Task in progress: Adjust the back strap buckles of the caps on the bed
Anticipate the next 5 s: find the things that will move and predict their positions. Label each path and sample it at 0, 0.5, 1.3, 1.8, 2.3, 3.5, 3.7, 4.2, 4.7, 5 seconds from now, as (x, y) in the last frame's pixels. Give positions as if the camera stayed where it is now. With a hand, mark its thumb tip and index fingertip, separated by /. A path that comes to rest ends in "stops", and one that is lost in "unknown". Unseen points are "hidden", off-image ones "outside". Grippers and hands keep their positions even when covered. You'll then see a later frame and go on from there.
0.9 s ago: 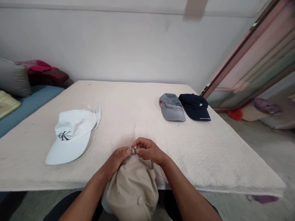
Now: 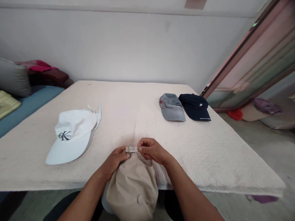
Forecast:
left hand: (132, 155)/(136, 150) (134, 156)/(137, 153) (135, 157)/(137, 154) (133, 152)/(136, 155) (132, 152)/(133, 155) (134, 156)/(133, 157) (125, 145)/(130, 155) (129, 152)/(134, 155) (129, 153)/(133, 158) (132, 159)/(137, 158)
right hand: (139, 149)/(140, 149) (138, 150)/(137, 146) (136, 150)/(135, 148) (135, 151)/(134, 148) (139, 151)/(141, 152) (133, 150)/(137, 152) (134, 150)/(138, 152) (135, 151)/(134, 149) (133, 155)/(132, 152) (133, 156)/(132, 153)

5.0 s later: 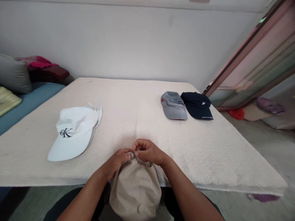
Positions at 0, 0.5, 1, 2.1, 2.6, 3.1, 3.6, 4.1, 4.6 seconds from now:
left hand: (134, 156)/(139, 156) (136, 157)/(139, 158) (133, 159)/(138, 157) (127, 158)/(133, 155) (134, 154)/(137, 157) (133, 153)/(136, 158) (133, 154)/(135, 160) (125, 157)/(130, 151) (125, 164)/(131, 153)

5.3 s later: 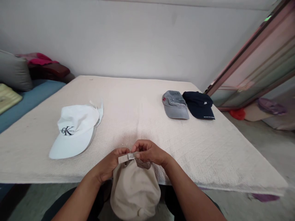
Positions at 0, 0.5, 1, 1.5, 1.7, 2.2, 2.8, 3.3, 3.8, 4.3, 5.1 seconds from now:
left hand: (134, 158)/(136, 156) (132, 156)/(134, 157) (130, 153)/(132, 154) (130, 156)/(131, 155) (131, 154)/(131, 156) (130, 154)/(133, 155) (131, 158)/(133, 157) (130, 155)/(133, 156) (128, 157)/(133, 156) (131, 160)/(134, 157) (132, 161)/(132, 158)

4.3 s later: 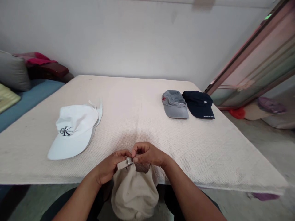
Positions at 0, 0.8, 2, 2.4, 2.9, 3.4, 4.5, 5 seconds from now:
beige baseball cap: (135, 193) (135, 191) (136, 185) (135, 190) (134, 193) (134, 190) (126, 164) (146, 158)
left hand: (130, 160)/(133, 157) (131, 161)/(132, 158) (129, 163)/(128, 161) (128, 156)/(127, 161) (129, 165)/(129, 161) (128, 162)/(127, 156) (113, 132)/(121, 138) (130, 142)/(135, 143)
right hand: (135, 162)/(134, 157) (135, 161)/(133, 156) (134, 164)/(132, 159) (132, 162)/(132, 159) (130, 164)/(130, 160) (131, 158)/(129, 155) (143, 147)/(141, 151) (164, 125)/(163, 130)

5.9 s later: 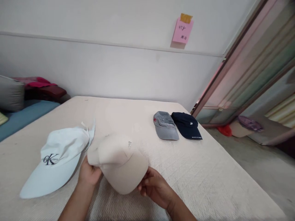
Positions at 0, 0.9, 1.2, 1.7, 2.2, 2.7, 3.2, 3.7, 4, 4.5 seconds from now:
beige baseball cap: (118, 161) (145, 108) (144, 122) stops
white CK logo cap: (58, 158) (58, 158) (58, 158) (58, 158) (59, 158) (74, 150) (112, 197) (139, 211) (141, 213) (147, 212)
left hand: (95, 151)/(97, 141) (105, 155)/(105, 154) (107, 156)/(106, 154) (97, 163)/(95, 162) (83, 169)/(80, 170) (79, 168)/(80, 163) (94, 166)/(101, 158) (124, 184)/(129, 180) (129, 188)/(135, 181) (143, 189)/(146, 180)
right hand: (144, 182)/(139, 173) (152, 125)/(155, 129) (147, 133)/(150, 133) (127, 149)/(128, 149) (69, 159)/(77, 157) (91, 148)/(92, 138) (142, 206)/(133, 190) (161, 174)/(156, 175) (159, 170)/(156, 174) (153, 170)/(150, 174)

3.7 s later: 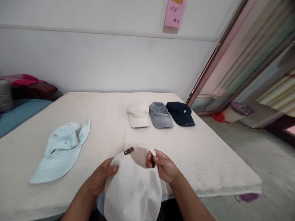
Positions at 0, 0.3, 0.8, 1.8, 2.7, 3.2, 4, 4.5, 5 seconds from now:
white CK logo cap: (133, 188) (136, 190) (142, 189) (145, 188) (139, 194) (139, 193) (129, 190) (125, 193) (126, 188)
left hand: (119, 168)/(124, 165) (124, 171)/(130, 166) (137, 171)/(141, 164) (139, 155)/(138, 157) (133, 156)/(132, 159) (135, 156)/(134, 158) (116, 154)/(118, 152) (114, 156)/(115, 156) (115, 151)/(116, 153)
right hand: (153, 157)/(149, 159) (152, 154)/(149, 158) (146, 154)/(144, 159) (146, 151)/(145, 156) (137, 153)/(138, 156) (137, 151)/(139, 155) (152, 141)/(150, 141) (139, 145)/(139, 149) (148, 139)/(148, 144)

